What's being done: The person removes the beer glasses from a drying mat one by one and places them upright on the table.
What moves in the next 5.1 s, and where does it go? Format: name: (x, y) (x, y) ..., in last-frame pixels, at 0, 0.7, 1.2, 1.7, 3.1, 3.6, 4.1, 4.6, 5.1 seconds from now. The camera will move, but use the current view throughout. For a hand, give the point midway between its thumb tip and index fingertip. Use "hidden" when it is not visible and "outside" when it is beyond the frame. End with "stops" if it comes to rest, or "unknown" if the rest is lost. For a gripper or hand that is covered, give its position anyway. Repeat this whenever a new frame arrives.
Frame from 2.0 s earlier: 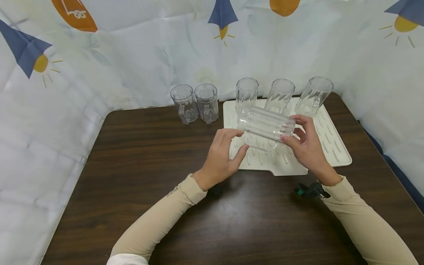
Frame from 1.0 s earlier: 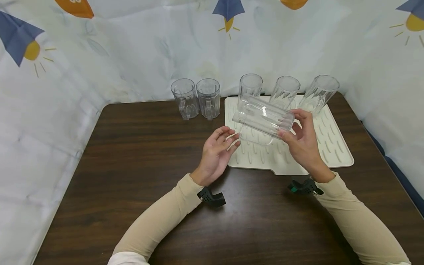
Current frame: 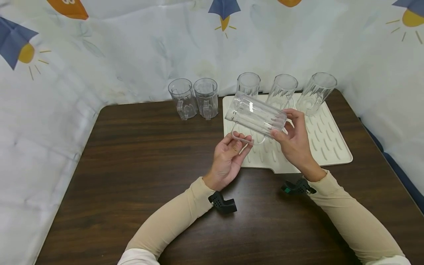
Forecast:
clear beer mug with handle: (257, 115) (260, 114) (257, 111) (252, 102) (210, 73) (182, 70) (155, 72) (139, 76) (138, 85)
left hand: (235, 139) (234, 136) (232, 134) (224, 126) (186, 104) (164, 100) (143, 97) (128, 98) (126, 103)
right hand: (271, 121) (273, 119) (272, 116) (279, 108) (335, 128) (332, 137) (326, 145) unknown

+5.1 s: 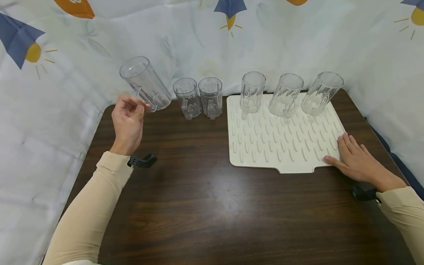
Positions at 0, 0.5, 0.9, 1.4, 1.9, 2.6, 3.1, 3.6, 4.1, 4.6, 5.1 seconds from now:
clear beer mug with handle: (146, 84) (151, 91) (157, 95) (165, 97) stops
left hand: (133, 102) (139, 107) (147, 110) (155, 112) (156, 113) (153, 112) (149, 95) (185, 87) (219, 88) (236, 92) (239, 98)

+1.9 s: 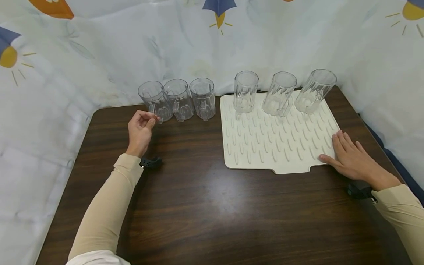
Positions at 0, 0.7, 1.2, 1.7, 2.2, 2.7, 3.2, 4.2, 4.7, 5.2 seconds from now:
left hand: (146, 116) (143, 115) (137, 97) (174, 88) (210, 89) (228, 93) (232, 99) (234, 101) (235, 103) (236, 107)

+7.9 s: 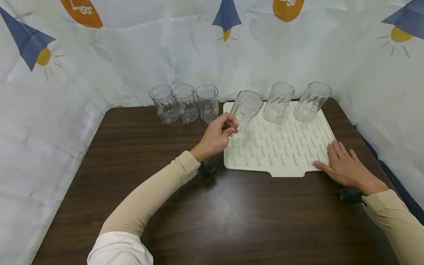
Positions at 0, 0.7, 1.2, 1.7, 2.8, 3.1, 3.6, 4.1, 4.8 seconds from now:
clear beer mug with handle: (244, 110) (245, 114) (246, 117) (244, 118) (243, 120) (243, 122) (245, 124) (246, 126) (248, 129)
left hand: (229, 127) (229, 131) (229, 135) (226, 140) (230, 143) (230, 145) (235, 145) (239, 147) (241, 150)

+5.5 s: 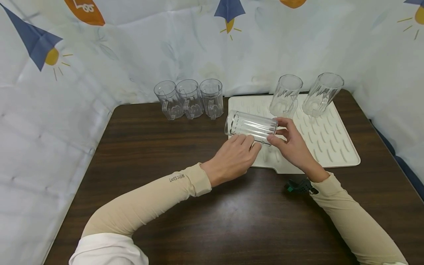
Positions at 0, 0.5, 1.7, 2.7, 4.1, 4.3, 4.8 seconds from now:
clear beer mug with handle: (252, 127) (250, 129) (250, 125) (256, 115) (247, 116) stops
left hand: (244, 150) (244, 152) (243, 150) (218, 131) (224, 137) stops
right hand: (266, 128) (264, 130) (264, 127) (269, 119) (261, 120) stops

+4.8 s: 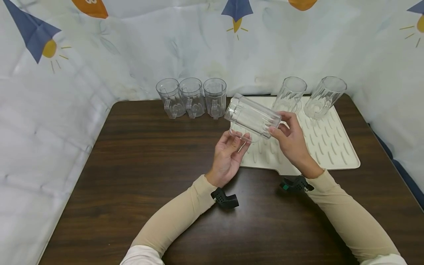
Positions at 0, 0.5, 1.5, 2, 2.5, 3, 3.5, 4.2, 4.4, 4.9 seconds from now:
clear beer mug with handle: (253, 116) (252, 114) (244, 101) (234, 97) (218, 95) (201, 95) (184, 103) (164, 112) (163, 115) (161, 119)
left hand: (230, 136) (229, 132) (219, 123) (208, 119) (193, 117) (178, 118) (164, 122) (148, 130) (147, 131) (148, 135)
right hand: (267, 120) (267, 116) (287, 109) (304, 112) (325, 119) (342, 129) (340, 136) (335, 145) (333, 147) (332, 150)

